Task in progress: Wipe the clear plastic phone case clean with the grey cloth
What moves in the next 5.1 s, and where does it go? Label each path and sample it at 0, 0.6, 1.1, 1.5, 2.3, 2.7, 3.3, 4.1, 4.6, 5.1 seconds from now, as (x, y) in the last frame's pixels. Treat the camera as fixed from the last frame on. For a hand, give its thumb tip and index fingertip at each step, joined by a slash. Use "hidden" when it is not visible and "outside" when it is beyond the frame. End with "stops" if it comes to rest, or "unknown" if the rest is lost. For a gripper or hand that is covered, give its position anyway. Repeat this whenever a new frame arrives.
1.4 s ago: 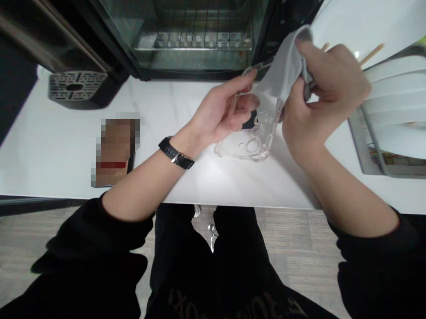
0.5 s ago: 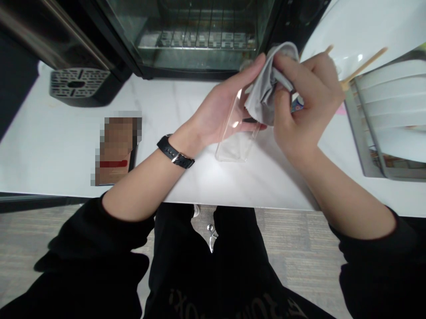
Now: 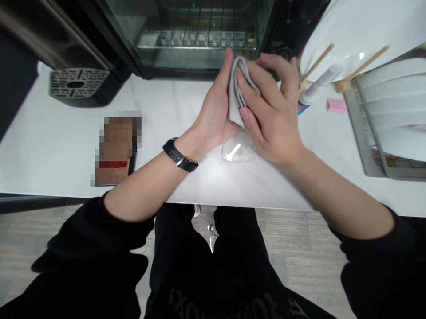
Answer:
clear plastic phone case: (241, 113) (218, 91) (240, 116) (239, 112) (232, 102) (243, 120) (219, 92) (241, 121) (239, 111) (224, 98)
grey cleaning cloth: (241, 89) (227, 120) (258, 79) (235, 108) (256, 86) (242, 99) (231, 128) (262, 79) (235, 113) (226, 132)
left hand: (232, 52)/(262, 67) (173, 45)/(210, 28) (232, 50)/(272, 67) (221, 56)/(265, 57) (207, 41)/(249, 33) (231, 62)/(280, 52) (179, 44)/(215, 23) (237, 58)/(282, 66) (218, 56)/(265, 46) (189, 52)/(226, 37)
right hand: (243, 115)/(232, 72) (233, 133)/(209, 116) (258, 97)/(250, 65) (232, 123)/(213, 105) (256, 100)/(239, 85) (244, 114)/(226, 100) (233, 136)/(220, 129) (262, 96)/(246, 72) (234, 128)/(217, 117) (231, 141)/(212, 138)

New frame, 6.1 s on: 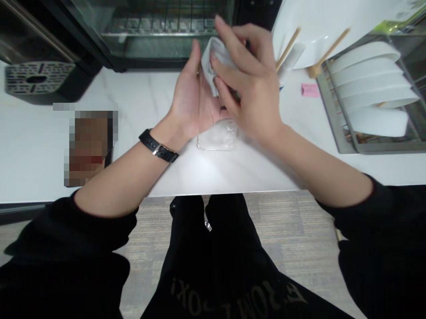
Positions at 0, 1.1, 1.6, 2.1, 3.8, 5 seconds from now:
clear plastic phone case: (218, 104) (200, 79) hidden hidden hidden (222, 104)
grey cleaning cloth: (216, 65) (213, 94) (237, 60) (201, 110) (197, 125) (223, 71)
left hand: (198, 40)/(228, 45) (159, 13)/(205, 1) unknown
right hand: (217, 76)/(203, 65) (218, 110)/(202, 96) (241, 64)/(223, 38) (202, 124)/(189, 117) (199, 131)/(186, 125) (226, 86)/(217, 61)

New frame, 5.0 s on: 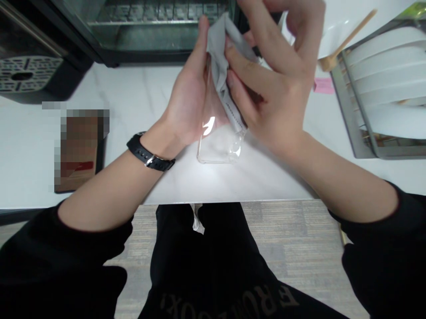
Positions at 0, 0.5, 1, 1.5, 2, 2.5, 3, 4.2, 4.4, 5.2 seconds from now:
clear plastic phone case: (224, 103) (206, 88) (190, 68) (223, 101) (213, 94) (186, 67) (219, 101) (187, 66) (196, 73) (220, 108)
grey cleaning cloth: (225, 64) (198, 114) (215, 89) (224, 63) (203, 107) (201, 105) (230, 61) (205, 102) (215, 88) (208, 92)
left hand: (208, 22)/(268, 9) (153, 35)/(199, 17) (134, 10)/outside (207, 25)/(235, 39) (175, 26)/(237, 16) (124, 10)/outside (199, 13)/(242, 22) (125, 8)/outside (149, 7)/outside (206, 30)/(271, 13)
right hand: (229, 82)/(218, 51) (202, 129)/(195, 117) (214, 102)/(211, 90) (229, 83)/(214, 56) (204, 122)/(199, 116) (210, 122)/(197, 110) (235, 77)/(220, 55) (211, 117)/(198, 107) (217, 101)/(206, 89) (211, 106)/(198, 98)

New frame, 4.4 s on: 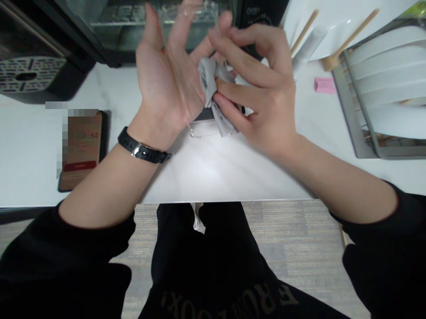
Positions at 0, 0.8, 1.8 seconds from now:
clear plastic phone case: (196, 73) (220, 107) (220, 111)
grey cleaning cloth: (215, 88) (208, 92) (231, 66)
left hand: (150, 7)/outside (206, 30)/(271, 12) (211, 31)/(263, 57)
right hand: (217, 101)/(206, 89) (210, 105)/(198, 98) (233, 74)/(219, 59)

